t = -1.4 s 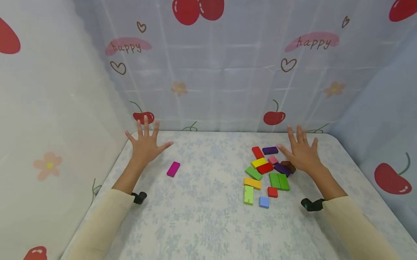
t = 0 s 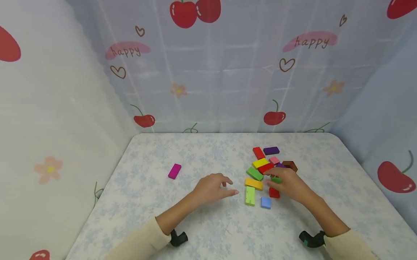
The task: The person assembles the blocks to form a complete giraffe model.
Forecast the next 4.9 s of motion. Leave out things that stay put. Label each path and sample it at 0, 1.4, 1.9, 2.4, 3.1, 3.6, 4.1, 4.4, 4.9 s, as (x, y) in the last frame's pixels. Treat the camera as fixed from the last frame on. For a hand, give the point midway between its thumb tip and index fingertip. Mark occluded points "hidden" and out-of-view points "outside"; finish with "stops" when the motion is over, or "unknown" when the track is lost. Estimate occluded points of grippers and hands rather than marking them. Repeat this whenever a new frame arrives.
light green rectangular block: (250, 196) (248, 193) (224, 192) (209, 190) stops
orange-yellow rectangular block: (254, 184) (254, 184) (250, 184) (234, 198) (218, 205) (217, 205) (216, 205) (211, 203) (209, 200)
left hand: (236, 189) (244, 198) (222, 195) (207, 192) stops
right hand: (266, 180) (259, 188) (257, 188) (241, 201) (223, 208) (224, 208) (221, 208) (217, 206) (215, 203)

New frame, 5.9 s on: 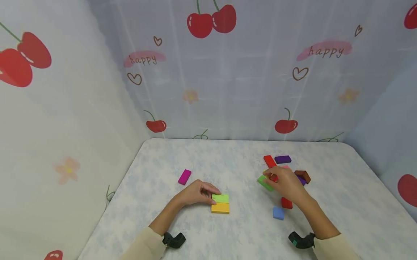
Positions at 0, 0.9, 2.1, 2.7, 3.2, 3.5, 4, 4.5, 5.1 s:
green rectangular block: (265, 183) (264, 183) (242, 197) (241, 200) (238, 199) stops
right hand: (265, 178) (265, 187) (243, 200) (243, 202) (244, 201) (244, 202) (249, 194) (270, 178) (282, 177)

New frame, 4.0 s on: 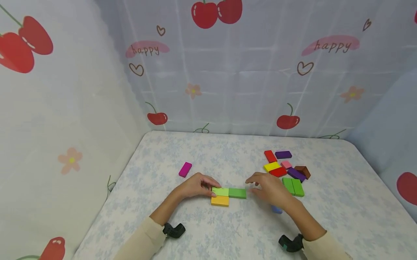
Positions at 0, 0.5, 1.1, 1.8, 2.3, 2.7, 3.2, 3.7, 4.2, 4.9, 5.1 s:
red rectangular block: (278, 172) (278, 172) (278, 173) (276, 175) (272, 178) (270, 178) (259, 182) (248, 187) (244, 203) (245, 211) (245, 211)
right hand: (249, 188) (271, 174) (283, 173) (280, 177) (277, 179) (274, 180) (263, 182) (253, 188) (247, 205) (250, 214) (252, 216)

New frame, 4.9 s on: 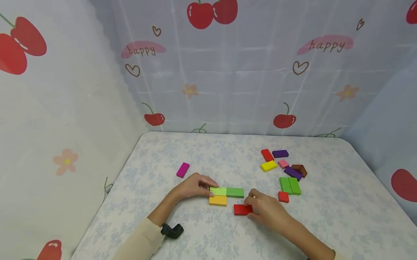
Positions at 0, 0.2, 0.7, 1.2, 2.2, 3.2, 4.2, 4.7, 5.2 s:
red rectangular block: (243, 209) (243, 210) (240, 206) (237, 202) stops
right hand: (248, 213) (250, 215) (247, 210) (244, 206) (247, 205) (286, 194) (296, 188) stops

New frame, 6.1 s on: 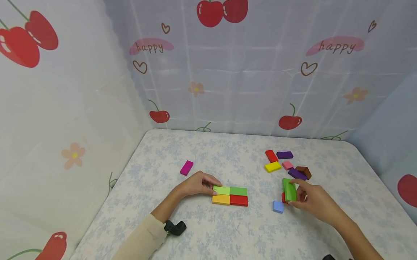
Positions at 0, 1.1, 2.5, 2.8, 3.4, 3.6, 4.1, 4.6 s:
green rectangular block: (290, 191) (241, 214) (221, 216) (218, 213) stops
right hand: (290, 194) (242, 216) (225, 224) (220, 223) (219, 223) (223, 221) (263, 207) (279, 208)

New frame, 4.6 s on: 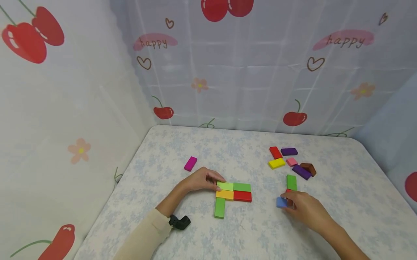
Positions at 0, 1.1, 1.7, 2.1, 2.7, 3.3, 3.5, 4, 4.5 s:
light blue square block: (281, 202) (241, 225) (235, 227) (229, 228) (219, 225) stops
right hand: (283, 205) (243, 228) (238, 230) (235, 234) (225, 234) (222, 232) (224, 230) (248, 212) (269, 193)

